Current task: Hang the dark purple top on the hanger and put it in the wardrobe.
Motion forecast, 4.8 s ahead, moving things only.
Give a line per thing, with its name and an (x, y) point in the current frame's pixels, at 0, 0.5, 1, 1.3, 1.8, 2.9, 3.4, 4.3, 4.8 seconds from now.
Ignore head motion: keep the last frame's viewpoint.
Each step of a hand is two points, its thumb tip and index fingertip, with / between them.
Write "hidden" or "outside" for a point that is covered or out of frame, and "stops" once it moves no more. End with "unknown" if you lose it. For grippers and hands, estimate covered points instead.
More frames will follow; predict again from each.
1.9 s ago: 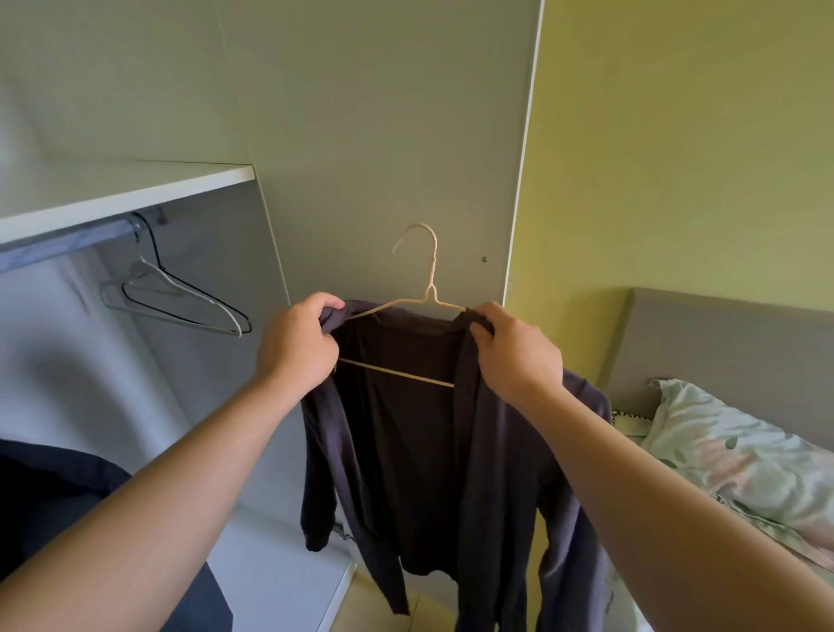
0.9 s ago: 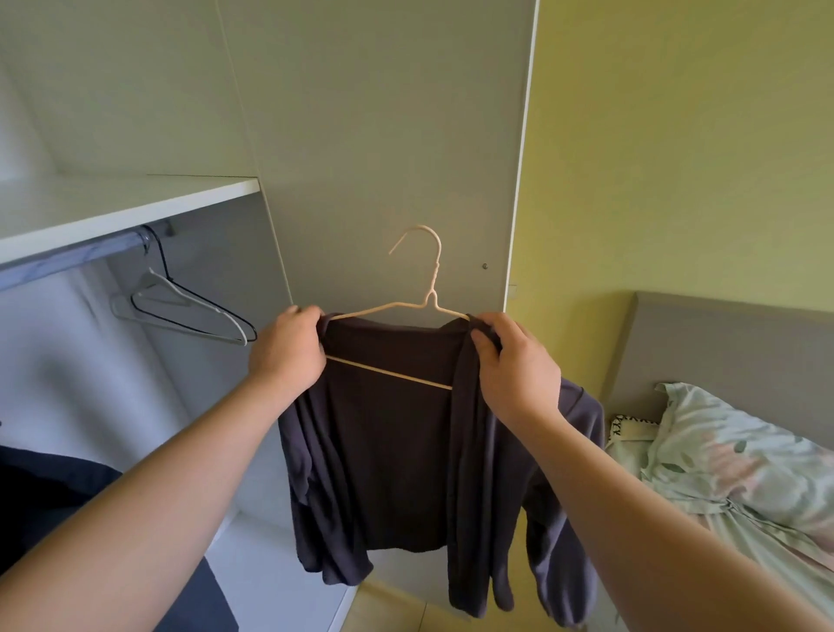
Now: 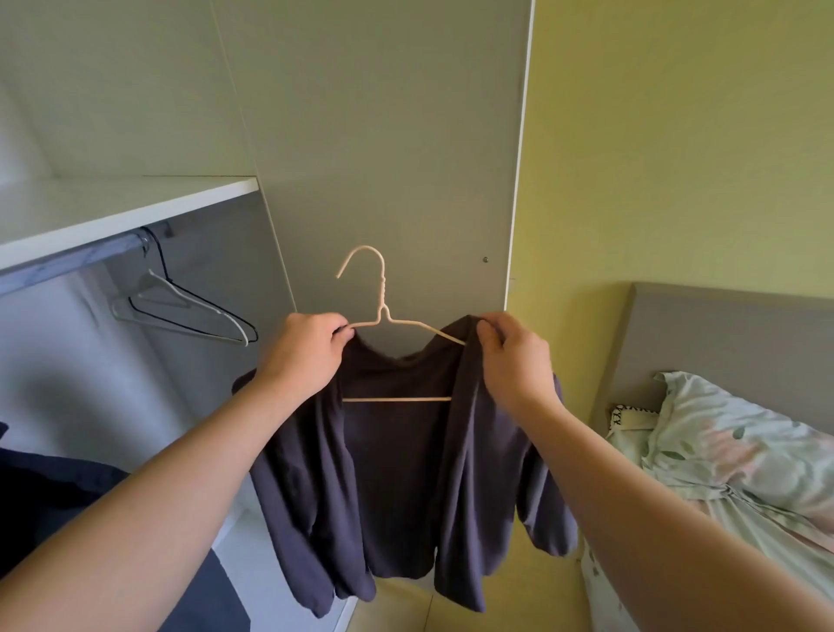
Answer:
dark purple cardigan: (401, 456) (387, 447) (389, 462) (410, 475) (426, 460) (415, 462) (419, 465) (431, 463) (438, 464)
peach wire hanger: (388, 352) (380, 343) (380, 355) (400, 364) (422, 347) (398, 350) (427, 345) (446, 344) (447, 346)
left hand: (347, 324)/(338, 339) (336, 320)/(334, 325) (344, 332)/(344, 338) (365, 344)/(363, 348) (295, 376)/(307, 339) (368, 333)/(348, 355) (275, 352)/(295, 369) (298, 380)/(277, 350) (319, 375)/(309, 352)
right hand: (489, 321)/(478, 322) (451, 353)/(463, 338) (447, 347)/(463, 368) (439, 339)/(450, 351) (473, 327)/(476, 339) (449, 325)/(453, 338) (482, 324)/(481, 335) (501, 326)/(495, 343) (499, 329)/(496, 343)

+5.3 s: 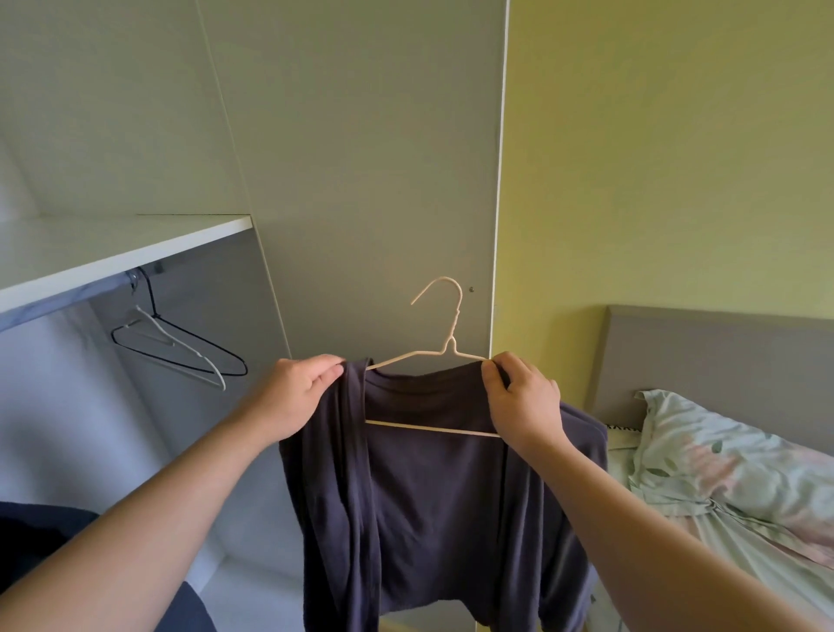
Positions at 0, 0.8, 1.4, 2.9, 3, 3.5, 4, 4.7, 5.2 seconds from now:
dark purple cardigan: (437, 495) (432, 496) (427, 490) (429, 513) (423, 517) (363, 529) (285, 524) (253, 480) (215, 470)
peach wire hanger: (443, 381) (441, 380) (447, 368) (416, 397) (410, 401) (370, 435) (292, 437) (204, 420) (155, 413)
left hand: (334, 365)/(340, 359) (330, 395)/(310, 391) (293, 395)/(284, 377) (372, 388)/(351, 403) (366, 388)/(348, 406) (356, 412)/(344, 421) (278, 419)/(285, 414) (195, 397)/(193, 417) (142, 397)/(128, 422)
right hand: (491, 362)/(489, 376) (491, 360)/(487, 377) (498, 351)/(494, 369) (459, 370)/(461, 389) (450, 374)/(452, 392) (378, 408)/(383, 424) (296, 411)/(303, 424) (267, 424)/(264, 430) (194, 397)/(207, 402)

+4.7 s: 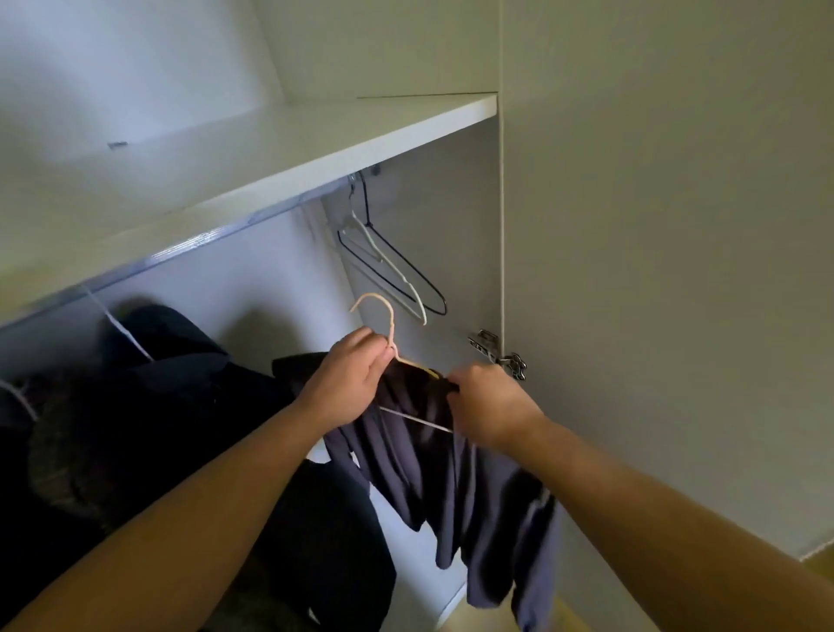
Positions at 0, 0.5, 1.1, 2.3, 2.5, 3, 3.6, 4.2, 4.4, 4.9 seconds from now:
dark purple cardigan: (437, 469) (400, 435) (371, 410) (340, 422) (343, 424) (340, 430) (360, 408) hidden hidden hidden
peach wire hanger: (396, 371) (352, 346) (315, 297) (247, 298) (243, 299) (243, 303) hidden hidden hidden hidden
left hand: (390, 346)/(386, 361) (344, 324)/(330, 346) (297, 280)/(286, 300) (223, 281)/(231, 283) (228, 285)/(231, 279) (228, 302)/(226, 303) (554, 359)/(505, 377) outside unknown
right hand: (462, 398)/(457, 402) (389, 341)/(402, 348) (350, 296)/(361, 307) (271, 320)/(271, 311) (269, 324)/(270, 310) (271, 313)/(285, 313) (596, 373)/(580, 390) unknown

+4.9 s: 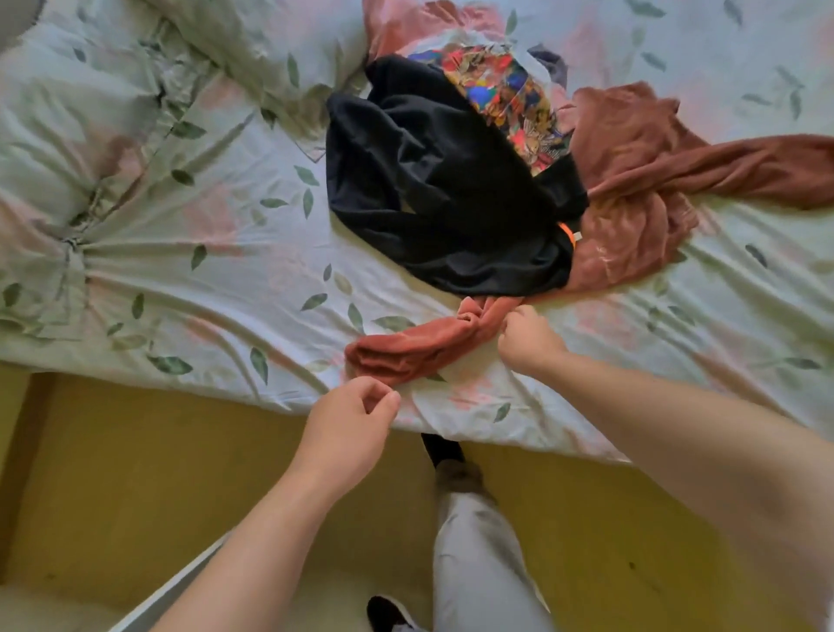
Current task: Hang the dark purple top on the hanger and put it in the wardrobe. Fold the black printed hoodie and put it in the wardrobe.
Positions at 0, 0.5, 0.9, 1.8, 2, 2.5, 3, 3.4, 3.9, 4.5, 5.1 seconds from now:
black sweatshirt with teddy bear print: (453, 176) (458, 169) (449, 158) (163, 241) (109, 215) (121, 198) (138, 244) (152, 238) (81, 132) (135, 313) (219, 313)
left hand: (394, 392)/(397, 407) (409, 351)/(411, 365) (388, 329)/(390, 340) outside outside unknown
right hand: (507, 336)/(510, 331) (508, 279)/(504, 280) (484, 273)/(472, 266) (123, 375)/(135, 291) (67, 234)/(79, 238) outside outside (213, 191)/(284, 189) outside (109, 230)/(224, 241) (249, 138)/(288, 142)

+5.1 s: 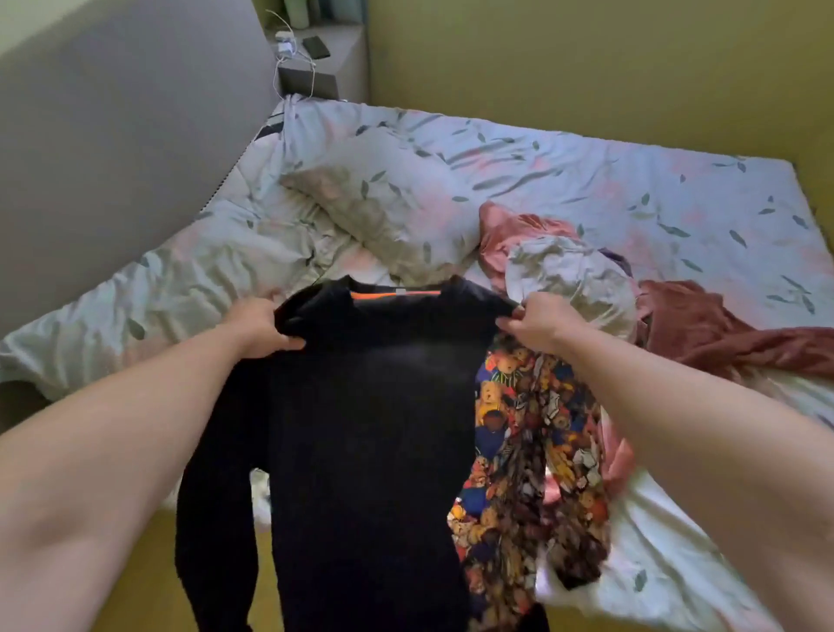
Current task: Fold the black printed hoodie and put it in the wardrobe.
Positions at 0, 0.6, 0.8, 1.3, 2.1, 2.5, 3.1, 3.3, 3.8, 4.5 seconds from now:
black sweatshirt with teddy bear print: (391, 456) (404, 431) (411, 428) (429, 433) (442, 424) (438, 430) (408, 431) (410, 431) (410, 426) (415, 425)
left hand: (306, 343)/(274, 323) (351, 480)/(345, 456) (363, 473)/(355, 460) (486, 428)/(476, 401) (541, 415)/(536, 382) (450, 343)/(469, 362) (404, 359)/(384, 366) (393, 358)/(377, 355) (338, 380)/(332, 378) (447, 370)/(438, 335)
right hand: (497, 322)/(523, 326) (469, 469)/(483, 458) (507, 414)/(534, 437) (601, 389)/(583, 392) (646, 372)/(641, 370) (477, 394)/(475, 373) (438, 432)/(427, 397) (441, 409)/(441, 383) (474, 377)/(484, 358) (522, 348)/(520, 353)

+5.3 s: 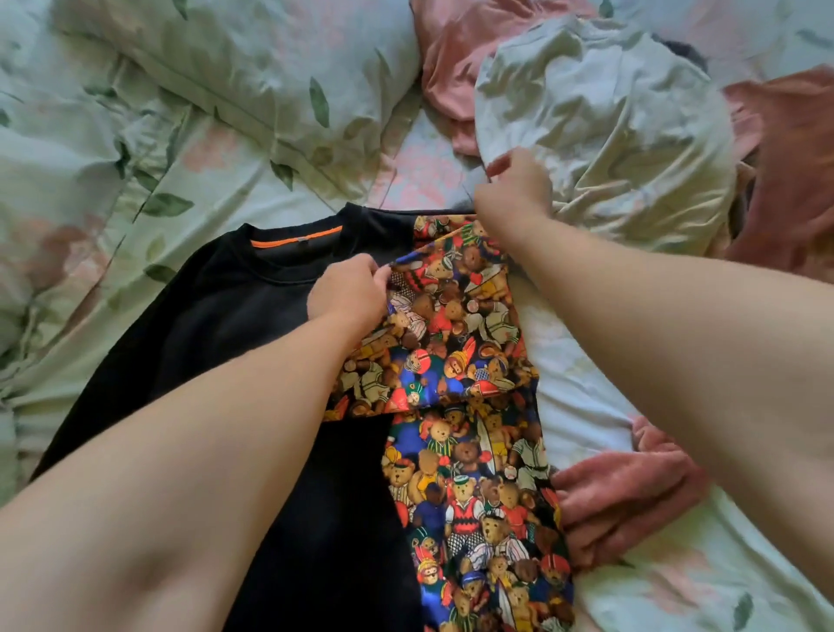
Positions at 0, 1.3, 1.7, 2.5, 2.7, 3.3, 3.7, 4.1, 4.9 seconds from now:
black sweatshirt with teddy bear print: (345, 424) (354, 428) (350, 430) (346, 431) (346, 432) (343, 440) (332, 450) (347, 437) (317, 452)
left hand: (386, 263)/(375, 277) (221, 400)/(217, 412) (242, 380)/(231, 392) (212, 365)/(194, 371) (210, 401)/(197, 379) (201, 393)/(200, 401) (246, 365)/(221, 341) (323, 388)/(302, 338) (171, 426)/(152, 403)
right hand: (488, 188)/(488, 174) (539, 356)/(515, 342) (537, 350)/(515, 339) (520, 356)/(509, 345) (512, 360)/(504, 351) (530, 369)/(520, 363) (460, 359)/(478, 351) (393, 324)/(412, 287) (235, 446)/(233, 412)

